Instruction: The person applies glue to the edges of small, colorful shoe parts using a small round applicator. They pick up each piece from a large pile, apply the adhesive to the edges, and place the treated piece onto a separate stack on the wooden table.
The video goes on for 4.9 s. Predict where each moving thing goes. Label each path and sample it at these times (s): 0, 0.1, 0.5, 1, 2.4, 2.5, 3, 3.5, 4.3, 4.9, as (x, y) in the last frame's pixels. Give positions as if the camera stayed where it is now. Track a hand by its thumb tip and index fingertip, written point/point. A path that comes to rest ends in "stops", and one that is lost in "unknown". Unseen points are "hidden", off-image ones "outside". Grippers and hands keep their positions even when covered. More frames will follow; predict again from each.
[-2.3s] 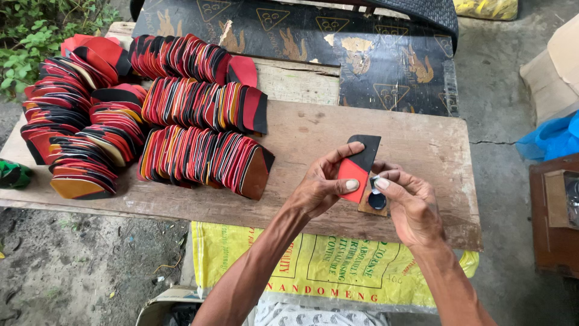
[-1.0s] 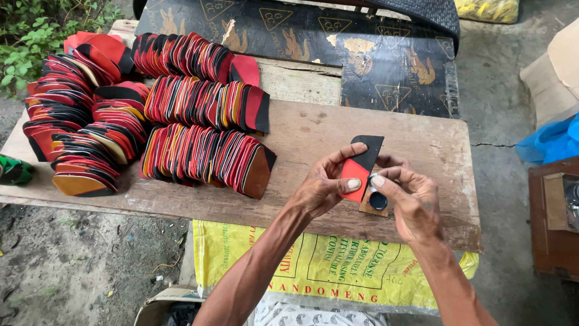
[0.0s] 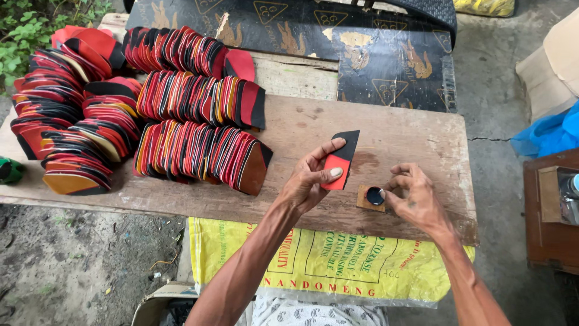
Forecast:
small glue applicator: (382, 193) (381, 195) (378, 195) (383, 188) (398, 152) (390, 165) (370, 177) (369, 193) (380, 159) (401, 171)
red shoe piece with black end: (339, 160) (340, 160) (340, 160) (342, 164) (357, 178) (356, 173) (358, 167) (354, 162) (355, 172) (303, 116)
left hand: (338, 174)/(342, 143) (337, 174)/(342, 144) (338, 174)/(343, 143) (341, 178)/(346, 146) (350, 192)/(363, 159) (350, 186)/(361, 152) (353, 180)/(362, 147) (351, 175)/(357, 143) (349, 185)/(360, 154) (297, 119)/(304, 101)
right hand: (383, 195)/(392, 174) (385, 197)/(387, 190) (383, 196)/(382, 188) (389, 193)/(393, 189) (406, 152)/(406, 149) (397, 166)/(397, 163) (376, 178)/(374, 177) (373, 194)/(372, 192) (383, 162)/(383, 159) (407, 172)/(408, 168)

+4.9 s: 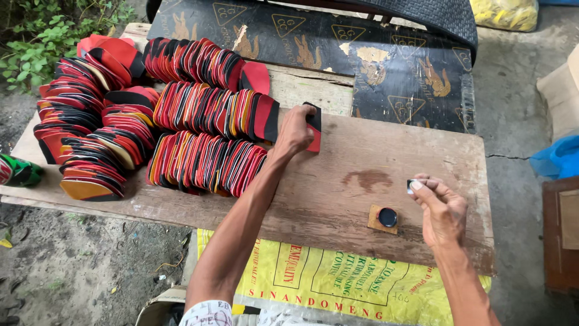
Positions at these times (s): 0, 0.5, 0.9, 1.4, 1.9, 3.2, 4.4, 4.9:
small glue applicator: (412, 187) (401, 202) (388, 208) (385, 210) (388, 210) (385, 201) (375, 216) (388, 189)
tan shoe piece with black corner: (264, 187) (264, 187) (275, 181) (287, 174) (308, 182) (374, 188) (367, 183) (358, 186)
left hand: (306, 129)/(313, 111) (301, 120)/(302, 94) (258, 179)/(267, 161) (266, 178)/(282, 160) (312, 180)/(312, 159) (370, 200)/(380, 164) (367, 194)/(375, 159) (355, 197)/(364, 161)
right hand: (418, 187)/(419, 183) (405, 205)/(405, 201) (393, 211)/(392, 205) (390, 213)/(389, 208) (392, 214)/(391, 208) (392, 203)/(389, 201) (382, 220)/(380, 220) (394, 193)/(394, 189)

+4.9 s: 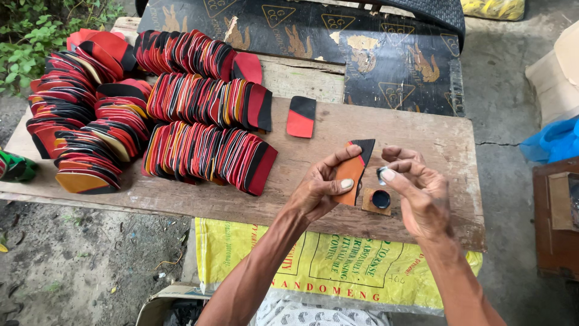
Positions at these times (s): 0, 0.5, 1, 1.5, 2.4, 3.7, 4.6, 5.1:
small glue applicator: (382, 175) (377, 169) (389, 168) (367, 184) (403, 189) (383, 196) (385, 195) (394, 180)
tan shoe piece with black corner: (352, 171) (354, 180) (354, 178) (352, 173) (310, 115) (304, 115) stops
red shoe piece with black stripe: (261, 168) (261, 168) (261, 168) (261, 168) hidden (267, 166) (304, 182) (346, 167)
left hand: (350, 184)/(358, 150) (352, 192)/(363, 159) (351, 190)/(362, 156) (350, 187)/(361, 153) (307, 116)/(307, 98) (256, 156)/(263, 144) (308, 173)/(308, 161) (343, 186)/(349, 150)
right hand: (388, 179)/(387, 174) (382, 172)/(383, 171) (396, 168)/(396, 166) (372, 186)/(370, 184) (409, 191)/(410, 188) (387, 200)/(387, 194) (389, 197)/(389, 187) (397, 184)/(400, 180)

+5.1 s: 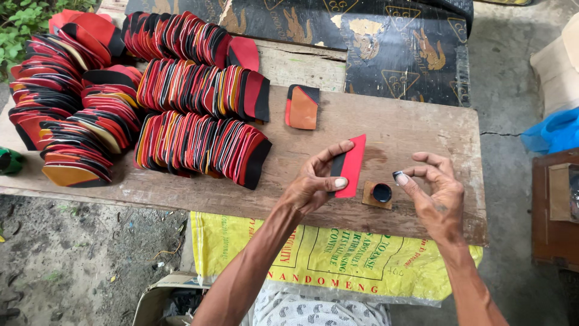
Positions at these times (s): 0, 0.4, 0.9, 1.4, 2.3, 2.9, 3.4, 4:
small glue applicator: (397, 177) (387, 173) (387, 167) (396, 158) (395, 159) (385, 168) (385, 168) (367, 194)
red shoe piece with black stripe: (348, 167) (363, 171) (368, 176) (366, 183) (365, 182) (364, 173) (366, 174) (359, 162)
left hand: (344, 183)/(351, 144) (355, 187)/(366, 148) (358, 194)/(373, 153) (356, 200)/(374, 160) (356, 200)/(374, 158) (358, 190)/(370, 149) (359, 190)/(371, 149) (356, 178)/(366, 138)
right hand: (400, 181)/(404, 176) (393, 175)/(391, 173) (395, 170)/(393, 166) (405, 158)/(405, 156) (403, 160)/(404, 157) (394, 168)/(391, 164) (393, 166)/(391, 165) (374, 195)/(372, 194)

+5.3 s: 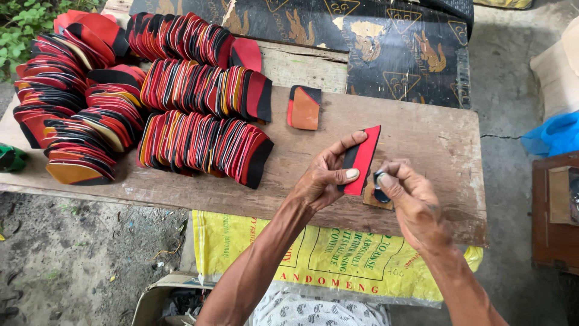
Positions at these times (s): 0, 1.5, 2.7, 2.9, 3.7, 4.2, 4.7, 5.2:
small glue applicator: (380, 179) (396, 153) (367, 189) (367, 196) (412, 181) (399, 188) (400, 188) (385, 191)
red shoe piece with black stripe: (360, 160) (364, 179) (354, 160) (355, 160) (311, 103) (311, 110) (312, 112) (316, 106)
left hand: (355, 175)/(364, 136) (356, 195)/(374, 155) (352, 173)/(359, 137) (352, 174)/(360, 137) (310, 111)/(305, 86) (310, 113)/(308, 92) (308, 112)/(308, 93) (311, 109)/(308, 87)
right hand: (385, 178)/(380, 175) (406, 152)/(398, 146) (375, 191)/(372, 190) (370, 199)/(369, 198) (418, 180)/(418, 176) (403, 189)/(405, 186) (404, 189)/(405, 186) (388, 194)/(391, 189)

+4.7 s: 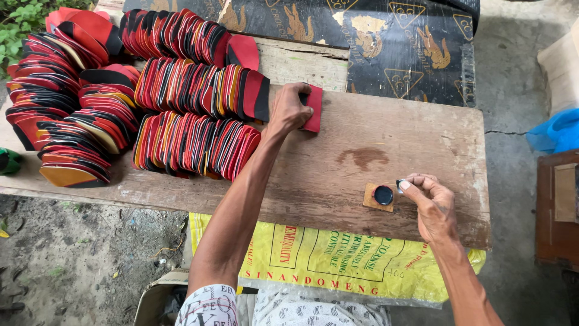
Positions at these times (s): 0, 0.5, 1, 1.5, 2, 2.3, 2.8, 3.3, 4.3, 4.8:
small glue applicator: (400, 186) (385, 189) (383, 190) (384, 190) (384, 191) (385, 191) (386, 189) (395, 174) (370, 171) (364, 192)
black shoe piece with red stripe: (253, 160) (253, 160) (260, 159) (263, 157) (262, 159) (269, 160) (309, 165) (341, 155) (357, 157) (352, 152)
left hand: (307, 109)/(307, 89) (309, 106)/(307, 83) (248, 147)/(259, 123) (262, 146)/(269, 137) (255, 144)/(264, 134) (271, 151)/(275, 136) (315, 162)/(322, 150) (341, 174)/(348, 134) (357, 178)/(367, 136) (353, 172)/(362, 133)
right hand: (404, 187)/(406, 184) (388, 192)/(391, 187) (388, 191)/(390, 186) (389, 194)/(390, 188) (388, 194)/(389, 188) (389, 194)/(389, 186) (390, 193)/(390, 185) (400, 181)/(402, 175) (377, 172)/(374, 172) (369, 194)/(366, 193)

